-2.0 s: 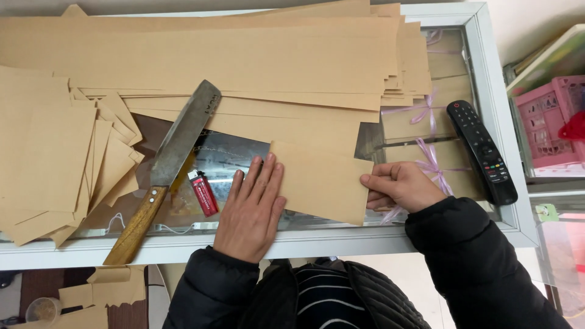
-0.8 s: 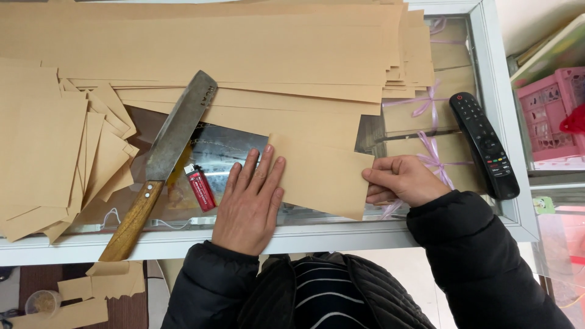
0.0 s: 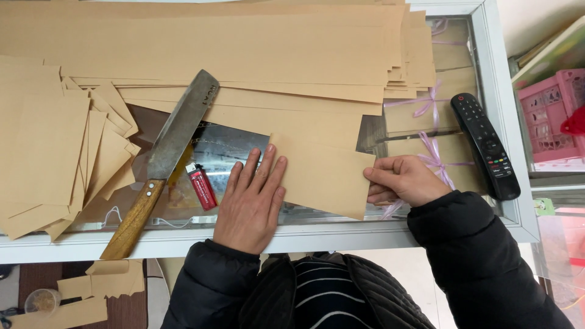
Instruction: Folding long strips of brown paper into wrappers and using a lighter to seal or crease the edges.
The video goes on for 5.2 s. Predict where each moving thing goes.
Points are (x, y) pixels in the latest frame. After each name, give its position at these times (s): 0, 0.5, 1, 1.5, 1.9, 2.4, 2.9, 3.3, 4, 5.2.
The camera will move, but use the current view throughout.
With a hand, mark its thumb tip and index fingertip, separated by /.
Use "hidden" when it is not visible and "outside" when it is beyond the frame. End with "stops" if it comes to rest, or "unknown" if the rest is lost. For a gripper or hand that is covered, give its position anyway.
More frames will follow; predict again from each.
folded brown paper sheet: (321, 175) (320, 177) (322, 175) (326, 175) (335, 174) stops
red lighter: (202, 186) (202, 186) (202, 186) (202, 186) (202, 186) (239, 189) (272, 160) (272, 160) (270, 146) (273, 170)
left hand: (281, 190)/(285, 159) (281, 190)/(285, 160) (283, 190)/(284, 161) (299, 191)/(292, 160) (271, 182)/(261, 161) (244, 196)/(236, 175) (276, 169)/(275, 159) (273, 170)/(275, 162) (275, 155)/(275, 146) (273, 184)/(273, 170)
right hand: (362, 173)/(365, 185) (360, 173)/(364, 184) (364, 169)/(369, 180) (343, 165)/(341, 147) (306, 191)/(304, 163) (301, 198)/(296, 171) (297, 201)/(293, 174) stops

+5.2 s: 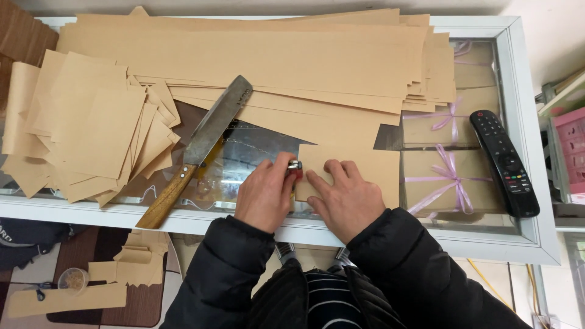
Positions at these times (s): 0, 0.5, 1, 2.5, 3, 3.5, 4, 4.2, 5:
folded brown paper sheet: (348, 175) (349, 175) (348, 176) hidden hidden (304, 168) (366, 163) (398, 163) (417, 167)
red lighter: (293, 168) (293, 185) (291, 193) (244, 179) (248, 188) (252, 196) stops
large knife with wooden handle: (198, 152) (198, 152) (198, 152) (198, 152) (198, 152) (198, 152) (193, 146) (201, 147) (263, 164)
left hand: (292, 179)/(294, 167) (290, 196)/(293, 186) (288, 204)/(292, 196) (246, 199)/(241, 158) unknown

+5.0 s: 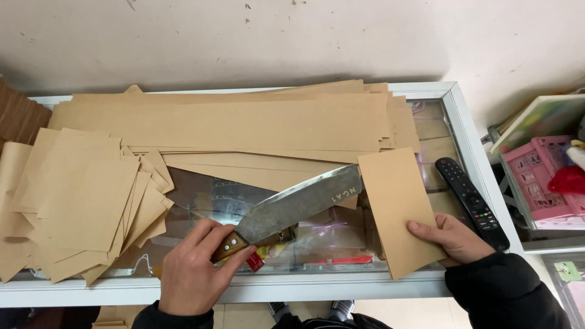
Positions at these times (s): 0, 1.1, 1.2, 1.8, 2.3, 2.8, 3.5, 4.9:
folded brown paper sheet: (401, 211) (403, 217) (403, 218) (371, 227) (370, 235) (370, 236) (376, 241) (388, 245)
large knife with wooden handle: (261, 224) (259, 232) (259, 232) (297, 229) (303, 226) (300, 233) (304, 236) (295, 245)
left hand: (251, 248)/(234, 232) (250, 259)/(232, 239) (250, 259)/(233, 239) (291, 256)/(270, 238) (294, 246)/(276, 228) (294, 258)/(274, 238) (295, 259)/(276, 238) (287, 270)/(269, 248)
right hand: (411, 226)/(399, 229) (414, 232)/(401, 232) (414, 234)/(399, 235) (387, 245)/(378, 243) (385, 252)/(374, 251) (387, 251)/(377, 252) (395, 258)/(382, 255) (405, 260)/(393, 259)

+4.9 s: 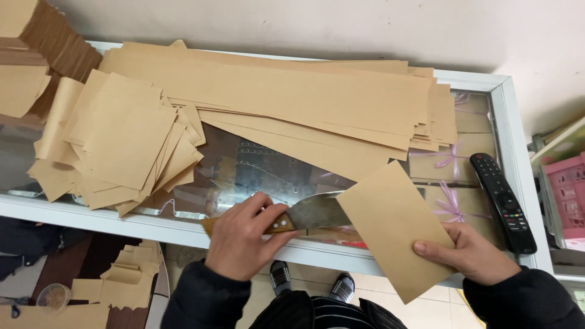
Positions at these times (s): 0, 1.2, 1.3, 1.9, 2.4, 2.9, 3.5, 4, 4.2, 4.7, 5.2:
folded brown paper sheet: (400, 231) (403, 252) (417, 257) outside outside outside outside (407, 293) (417, 275) (420, 252) (362, 237)
large knife with wooden handle: (309, 213) (330, 261) (320, 285) outside outside outside outside outside (347, 306) (325, 205) (268, 175)
left hand: (298, 234)/(283, 210) (307, 263)/(290, 239) (295, 279)/(277, 258) outside outside outside outside (308, 326)/(286, 300) (310, 295)/(292, 273) (296, 224)/(283, 197) (262, 207)/(253, 178)
right hand: (416, 248)/(403, 246) (422, 270)/(409, 269) (436, 275)/(422, 274) outside outside outside outside (432, 307)/(413, 299) (440, 290)/(424, 286) (438, 268)/(423, 263) (380, 251)/(369, 249)

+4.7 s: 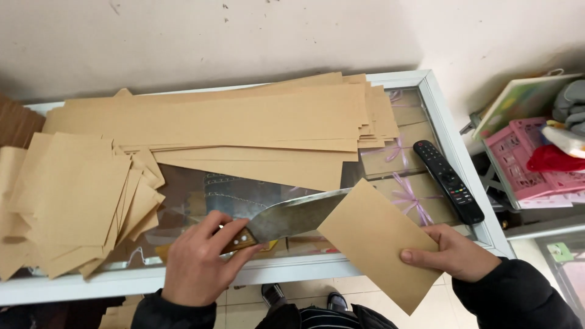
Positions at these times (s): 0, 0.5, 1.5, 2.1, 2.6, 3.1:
folded brown paper sheet: (384, 245) (329, 244) (326, 176) (228, 173) (54, 207) (48, 194)
large knife with wooden handle: (271, 225) (216, 208) (196, 204) (135, 227) (135, 227) (170, 206)
left hand: (262, 247)/(244, 224) (228, 237)/(213, 212) (205, 233)/(186, 227) (210, 205)/(182, 177) (31, 235)/outside (203, 238)/(168, 203)
right hand: (403, 257)/(391, 254) (347, 253)/(339, 254) (341, 190)/(338, 200) (296, 190)/(279, 191) (318, 133)/(315, 124) (328, 128)/(358, 102)

